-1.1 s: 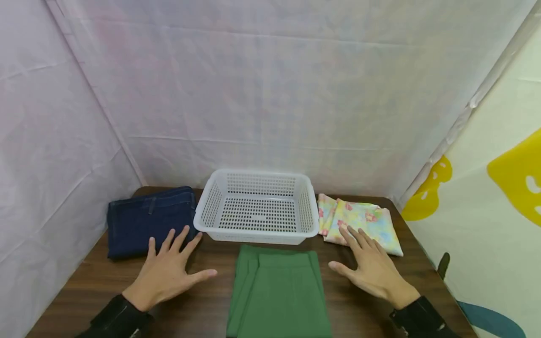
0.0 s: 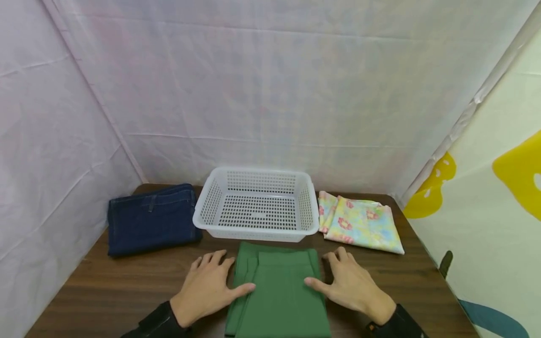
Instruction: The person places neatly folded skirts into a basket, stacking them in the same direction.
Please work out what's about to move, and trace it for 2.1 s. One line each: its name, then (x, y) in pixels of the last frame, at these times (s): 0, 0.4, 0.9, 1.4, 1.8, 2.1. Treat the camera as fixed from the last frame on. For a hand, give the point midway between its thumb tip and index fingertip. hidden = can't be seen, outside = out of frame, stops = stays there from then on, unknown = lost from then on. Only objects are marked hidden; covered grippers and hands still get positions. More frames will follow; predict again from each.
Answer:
folded green skirt: (278, 292) (278, 291) (279, 290) (280, 287) (281, 285) (281, 281)
left hand: (241, 271) (251, 279) (258, 277) (261, 274) (260, 268) (259, 262)
right hand: (314, 268) (303, 274) (297, 272) (298, 268) (299, 264) (302, 255)

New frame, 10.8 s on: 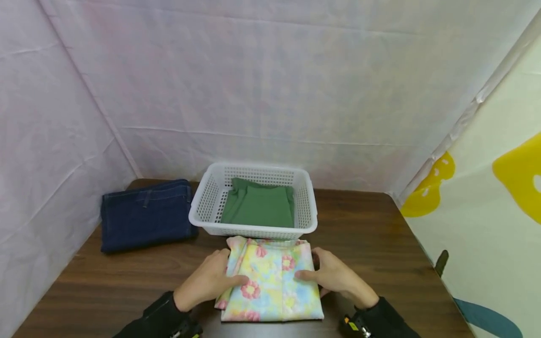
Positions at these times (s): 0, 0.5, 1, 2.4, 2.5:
folded pastel floral skirt: (270, 279) (272, 279) (272, 281) (278, 261) (276, 255)
left hand: (241, 266) (250, 261) (254, 269) (250, 249) (248, 243)
right hand: (299, 262) (289, 269) (290, 269) (300, 242) (299, 235)

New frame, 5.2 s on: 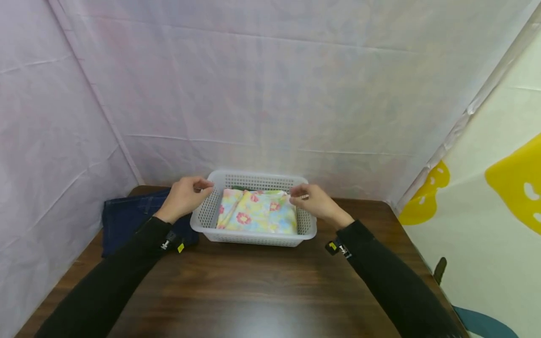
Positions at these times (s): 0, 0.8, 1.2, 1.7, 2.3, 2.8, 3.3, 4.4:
folded dark blue denim skirt: (144, 220) (149, 221) (147, 224) (141, 244) (151, 282) (184, 289) (239, 290) (266, 289)
left hand: (211, 188) (165, 211) (163, 216) (156, 236) (163, 269) (198, 280) (232, 297) (241, 274)
right hand: (288, 196) (264, 219) (252, 228) (240, 242) (209, 278) (215, 285) (262, 275) (294, 262)

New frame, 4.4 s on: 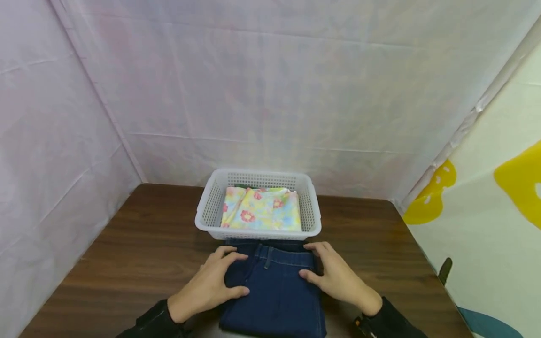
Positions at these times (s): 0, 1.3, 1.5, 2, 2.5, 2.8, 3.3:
folded dark blue denim skirt: (273, 286) (273, 287) (274, 287) (279, 289) (282, 288) (285, 287) (286, 274)
left hand: (247, 272) (247, 270) (250, 272) (258, 279) (248, 273) (256, 272) (256, 260)
right hand: (300, 259) (298, 271) (295, 270) (293, 268) (304, 261) (311, 254) (314, 241)

